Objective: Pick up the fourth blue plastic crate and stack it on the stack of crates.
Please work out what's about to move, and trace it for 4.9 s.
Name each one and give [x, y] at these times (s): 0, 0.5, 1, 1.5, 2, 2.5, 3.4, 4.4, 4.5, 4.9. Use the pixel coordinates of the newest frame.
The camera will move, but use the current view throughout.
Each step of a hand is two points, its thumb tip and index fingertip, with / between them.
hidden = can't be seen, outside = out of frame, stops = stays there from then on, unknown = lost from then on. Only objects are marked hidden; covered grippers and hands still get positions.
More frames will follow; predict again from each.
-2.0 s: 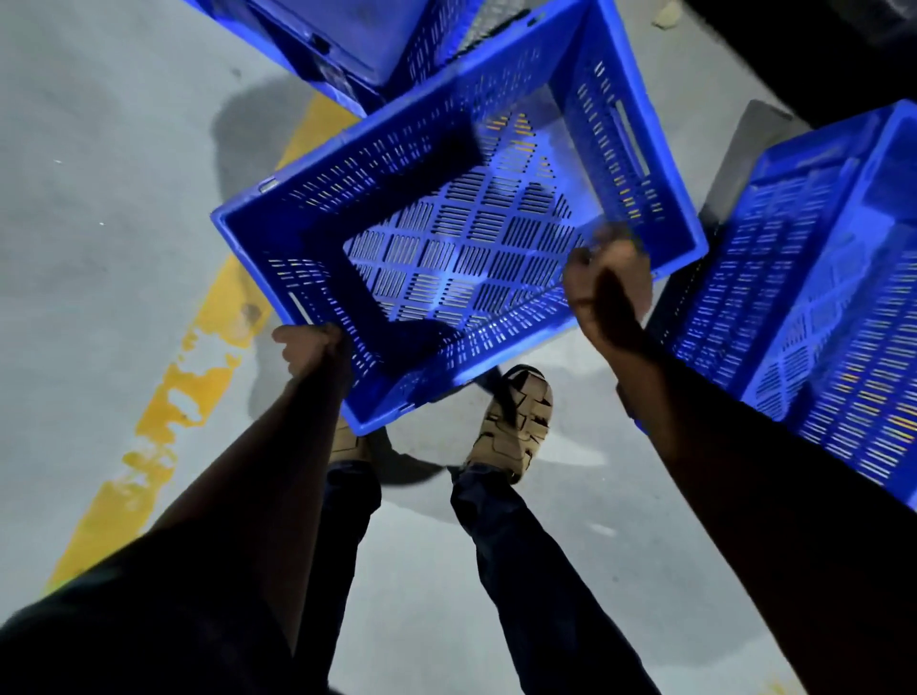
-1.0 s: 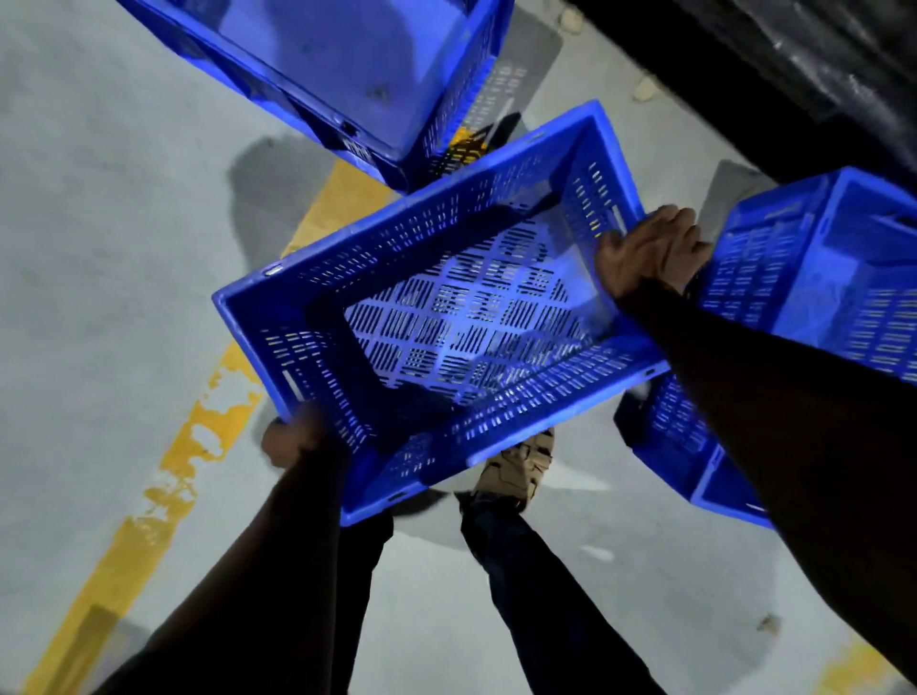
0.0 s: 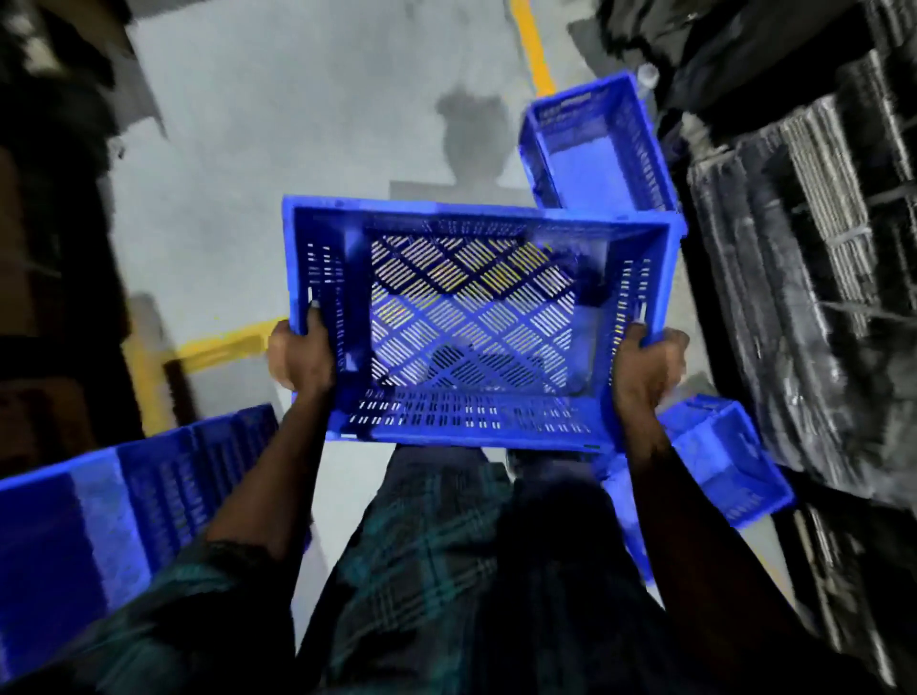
blue plastic crate with lattice bottom: [476, 324] [353, 462] outside outside outside outside outside outside outside outside
left hand: [309, 301]/[308, 332] [141, 602]/[172, 600] outside outside outside outside outside outside outside outside
right hand: [647, 327]/[662, 339] [540, 286]/[563, 268] [98, 437]/[128, 395] outside outside outside outside outside outside outside

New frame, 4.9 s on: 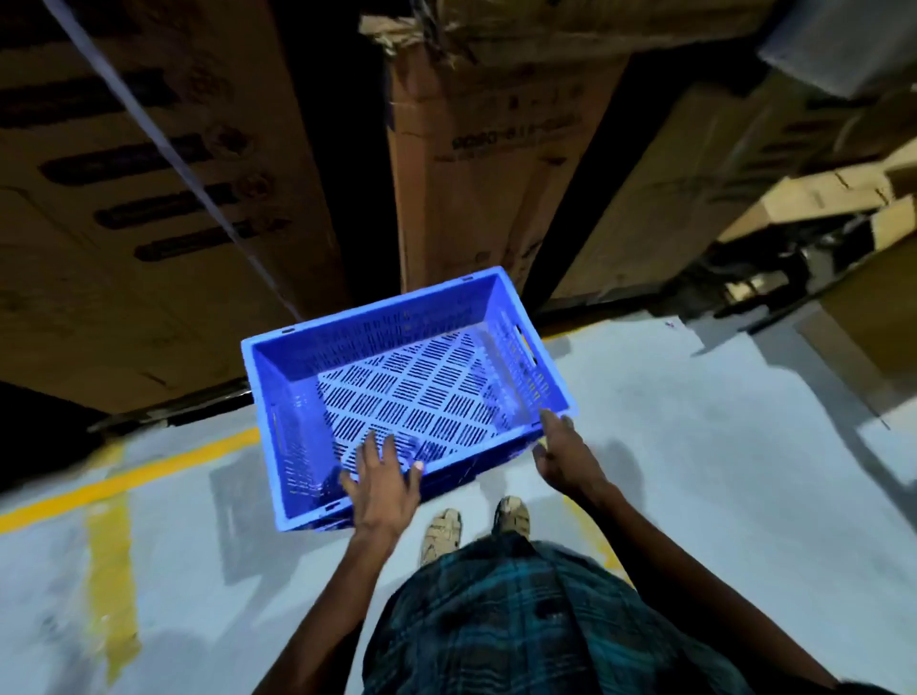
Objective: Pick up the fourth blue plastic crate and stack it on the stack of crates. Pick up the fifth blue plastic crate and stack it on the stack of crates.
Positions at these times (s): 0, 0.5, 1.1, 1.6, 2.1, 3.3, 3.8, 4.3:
left hand: [423, 463]/[395, 439] [622, 560]/[624, 518] outside outside outside outside unknown
right hand: [542, 446]/[548, 419] [748, 664]/[757, 634] outside outside outside outside unknown

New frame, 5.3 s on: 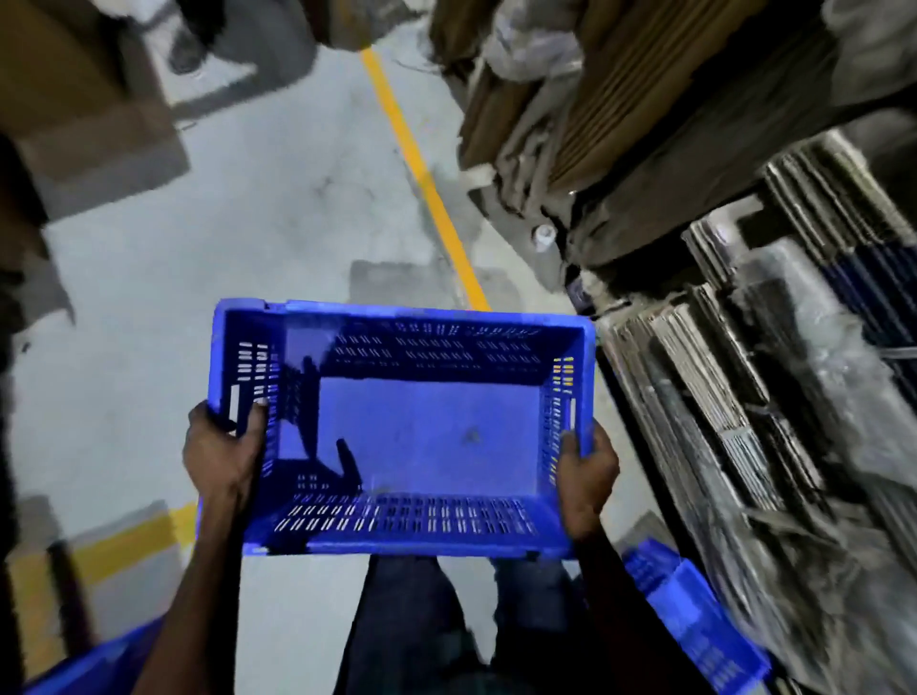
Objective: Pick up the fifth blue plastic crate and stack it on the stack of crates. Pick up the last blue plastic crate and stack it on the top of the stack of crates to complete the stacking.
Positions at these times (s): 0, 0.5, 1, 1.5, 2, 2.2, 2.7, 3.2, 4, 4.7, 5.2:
blue plastic crate with solid bottom: [404, 427] [292, 652] outside outside hidden hidden outside hidden outside hidden hidden
left hand: [257, 401]/[227, 419] outside outside outside unknown
right hand: [570, 435]/[572, 424] [501, 471]/[502, 445] outside/[122, 673] outside outside outside outside outside outside outside outside

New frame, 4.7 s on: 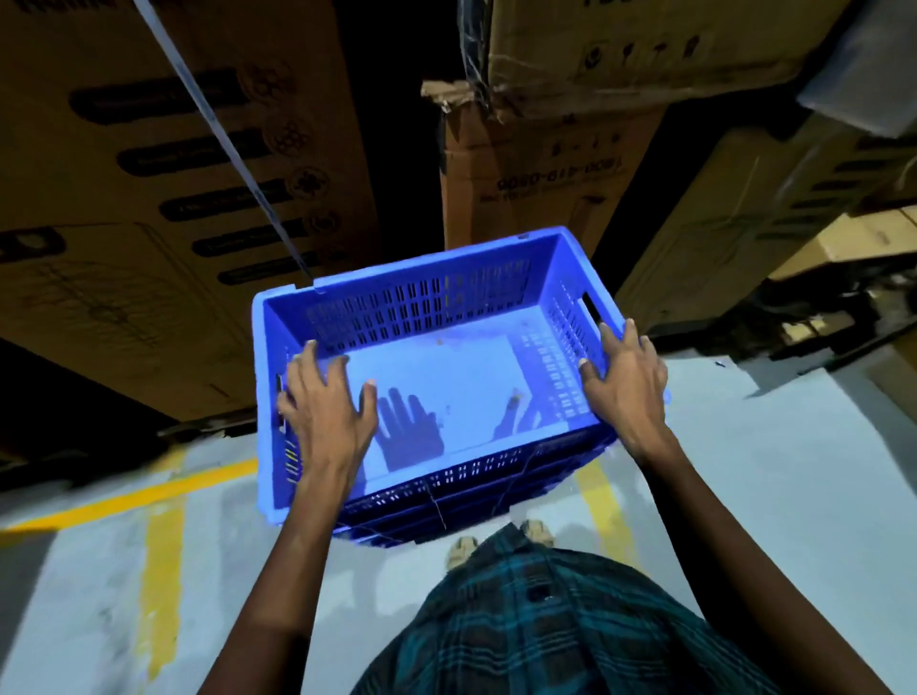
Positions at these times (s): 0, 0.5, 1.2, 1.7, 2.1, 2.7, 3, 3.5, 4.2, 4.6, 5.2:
blue plastic crate with solid bottom: [441, 380] [399, 384] stops
left hand: [377, 389]/[355, 369] [594, 501]/[604, 501] outside unknown
right hand: [586, 365]/[604, 336] [694, 548]/[692, 521] outside unknown

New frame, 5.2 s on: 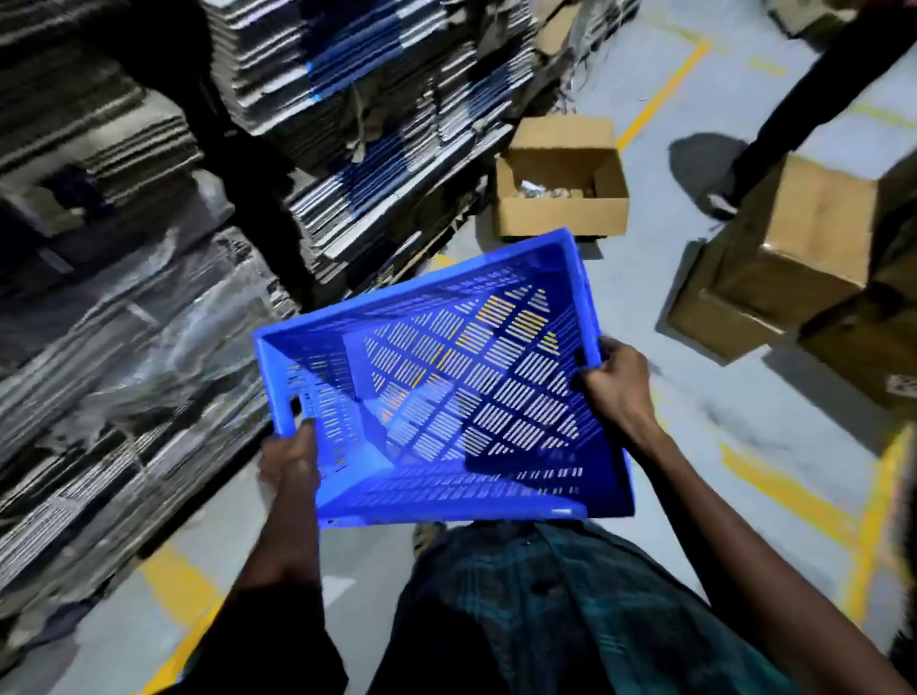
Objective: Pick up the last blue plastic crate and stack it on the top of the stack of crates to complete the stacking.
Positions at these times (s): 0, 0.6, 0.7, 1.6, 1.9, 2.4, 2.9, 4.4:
blue plastic crate with lattice bottom: [444, 387] [606, 395] [623, 419] outside outside hidden hidden hidden
left hand: [318, 413]/[304, 437] [492, 309]/[470, 313] [520, 307]/[501, 304] [863, 554]/[818, 527] outside outside outside unknown
right hand: [582, 379]/[584, 369] [784, 486]/[781, 497] [791, 553]/[787, 562] outside unknown

